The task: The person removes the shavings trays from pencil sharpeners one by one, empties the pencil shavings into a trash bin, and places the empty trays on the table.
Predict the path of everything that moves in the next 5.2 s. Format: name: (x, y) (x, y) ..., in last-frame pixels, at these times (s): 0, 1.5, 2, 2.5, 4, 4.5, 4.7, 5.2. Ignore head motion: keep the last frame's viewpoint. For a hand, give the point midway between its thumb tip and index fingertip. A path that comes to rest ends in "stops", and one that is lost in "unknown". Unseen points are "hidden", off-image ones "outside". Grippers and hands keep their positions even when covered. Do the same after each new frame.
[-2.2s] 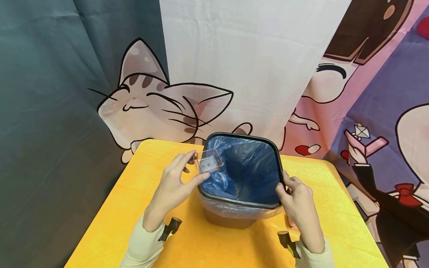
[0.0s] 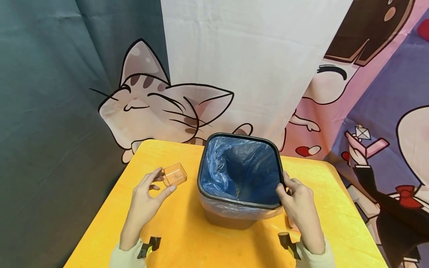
empty clear pinkish shavings tray: (174, 175) (177, 201) (184, 209) (186, 214) (198, 226) (204, 227) (208, 229) (214, 232)
left hand: (167, 178) (171, 201) (179, 210) (181, 214) (190, 225) (198, 227) (201, 228) (207, 231)

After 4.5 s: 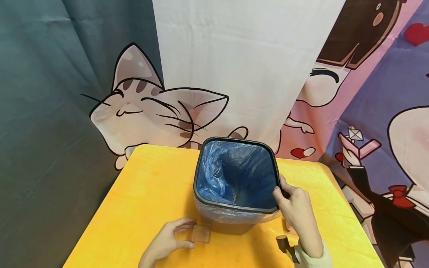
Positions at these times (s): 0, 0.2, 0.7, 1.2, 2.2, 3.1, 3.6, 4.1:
empty clear pinkish shavings tray: (201, 234) (205, 235) (211, 238) (220, 242) (233, 245) (247, 250) (253, 255) (260, 254)
left hand: (194, 234) (198, 235) (204, 238) (214, 242) (226, 245) (242, 252) (248, 255) (256, 255)

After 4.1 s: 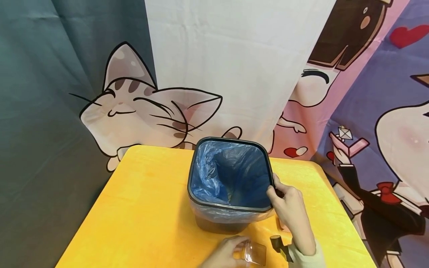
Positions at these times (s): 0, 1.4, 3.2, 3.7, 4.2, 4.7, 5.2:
empty clear pinkish shavings tray: (255, 253) (269, 237) hidden hidden hidden (269, 222) (271, 223)
left hand: (251, 254) (265, 238) unknown
right hand: (272, 181) (272, 181) (272, 181) (272, 181) (271, 178) (297, 182) (297, 193)

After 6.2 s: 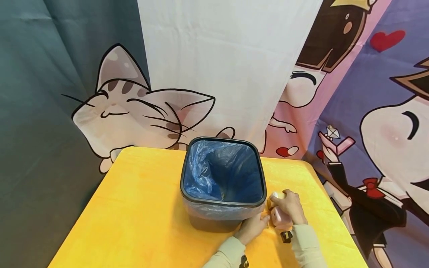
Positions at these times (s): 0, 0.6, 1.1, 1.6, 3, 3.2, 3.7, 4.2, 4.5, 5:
clear tray filled with shavings: (270, 203) (270, 199) (270, 203) (269, 203) (268, 206) (267, 209) (266, 215) (264, 218) stops
right hand: (278, 196) (276, 189) (271, 190) (270, 190) (276, 189) (277, 189) (276, 194) stops

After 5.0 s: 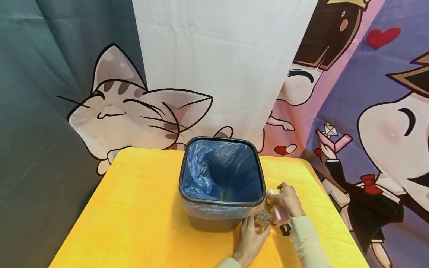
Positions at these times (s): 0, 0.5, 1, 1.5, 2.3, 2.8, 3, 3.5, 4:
clear tray filled with shavings: (263, 219) (263, 222) (262, 224) (261, 226) (259, 229) (257, 235) (254, 236) (243, 237) (238, 240)
left hand: (265, 218) (264, 223) (263, 226) (261, 228) (258, 232) (254, 239) (251, 240) (240, 241) (234, 242)
right hand: (273, 194) (275, 192) (273, 183) (262, 175) (258, 171) stops

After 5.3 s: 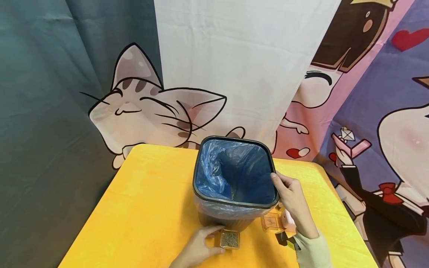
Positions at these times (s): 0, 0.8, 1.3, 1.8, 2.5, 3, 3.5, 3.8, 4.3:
clear tray filled with shavings: (230, 239) (222, 240) (216, 237) (213, 236) (207, 234) (205, 233) (195, 231) (192, 229) (189, 227)
left hand: (225, 242) (217, 241) (210, 238) (208, 237) (201, 234) (198, 234) (189, 230) (186, 229) (182, 226)

